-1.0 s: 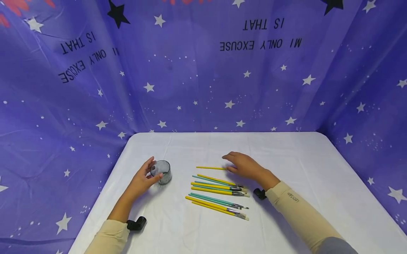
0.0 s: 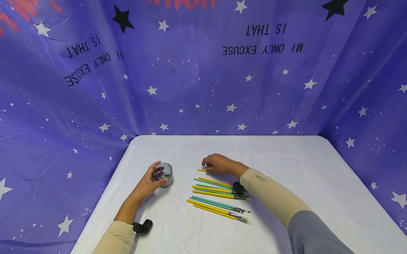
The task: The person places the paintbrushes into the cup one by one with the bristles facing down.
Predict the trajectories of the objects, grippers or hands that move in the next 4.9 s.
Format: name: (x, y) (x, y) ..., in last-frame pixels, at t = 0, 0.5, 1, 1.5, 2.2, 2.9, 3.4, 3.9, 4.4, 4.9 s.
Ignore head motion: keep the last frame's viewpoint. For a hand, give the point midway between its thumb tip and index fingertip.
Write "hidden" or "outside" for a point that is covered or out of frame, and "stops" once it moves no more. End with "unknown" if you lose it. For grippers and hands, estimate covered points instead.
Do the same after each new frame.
thin yellow paintbrush: (205, 170) (219, 171) (217, 169) (208, 167) (190, 157) (180, 160) (174, 167) stops
right hand: (204, 169) (202, 172) (199, 166) (192, 155) (193, 142) (188, 148) (183, 158) (180, 164) (191, 171) (200, 177)

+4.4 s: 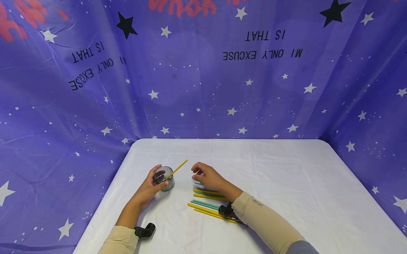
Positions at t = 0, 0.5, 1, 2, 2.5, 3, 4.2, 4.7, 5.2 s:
medium yellow paintbrush: (222, 188) (222, 188) (221, 188) (221, 179) (217, 176) (206, 171) (181, 167) (176, 169) (174, 170)
right hand: (192, 174) (201, 180) (202, 183) (201, 170) (204, 160) (207, 153) (194, 154) (187, 161) (184, 166)

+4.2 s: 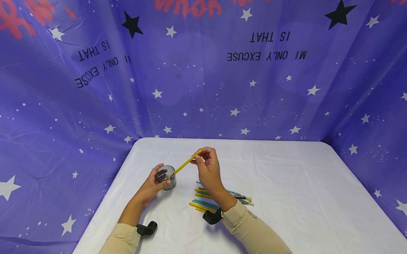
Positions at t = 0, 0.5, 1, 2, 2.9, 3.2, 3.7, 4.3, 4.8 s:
teal paintbrush: (224, 190) (224, 190) (224, 190) (224, 190) (217, 189) (217, 185) (213, 177) (208, 171) (198, 166)
right hand: (197, 154) (190, 160) (187, 165) (199, 180) (200, 184) (201, 178) (201, 168) (204, 158) (206, 154)

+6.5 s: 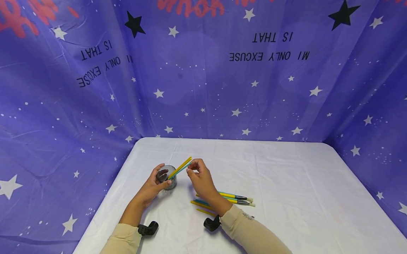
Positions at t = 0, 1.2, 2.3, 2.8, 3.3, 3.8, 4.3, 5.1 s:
teal paintbrush: (220, 193) (220, 193) (221, 193) (221, 188) (219, 185) (208, 178) (196, 169) (183, 172)
right hand: (188, 168) (203, 189) (204, 190) (204, 183) (203, 178) (200, 167) (204, 155) (194, 166)

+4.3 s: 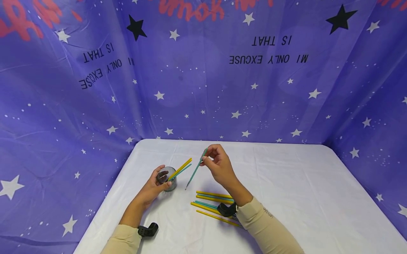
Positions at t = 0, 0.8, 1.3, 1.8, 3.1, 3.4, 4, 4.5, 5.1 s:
teal paintbrush: (196, 170) (183, 173) (179, 174) stops
thick yellow paintbrush: (224, 196) (224, 196) (224, 196) (224, 196) (224, 194) (223, 191) (220, 187) (204, 179) (194, 169)
right hand: (204, 156) (195, 167) (189, 172) (195, 182) (201, 190) (201, 185) (201, 175) (203, 162) (207, 156)

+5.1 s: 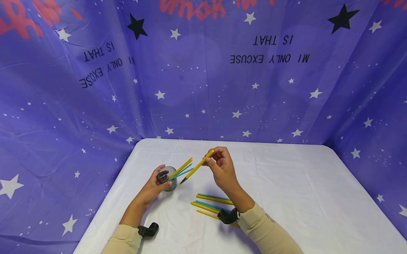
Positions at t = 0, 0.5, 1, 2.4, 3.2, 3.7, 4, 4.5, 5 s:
thick yellow paintbrush: (195, 169) (191, 167) (189, 165) (178, 173) stops
right hand: (208, 156) (207, 155) (205, 155) (195, 166) (199, 187) (201, 194) stops

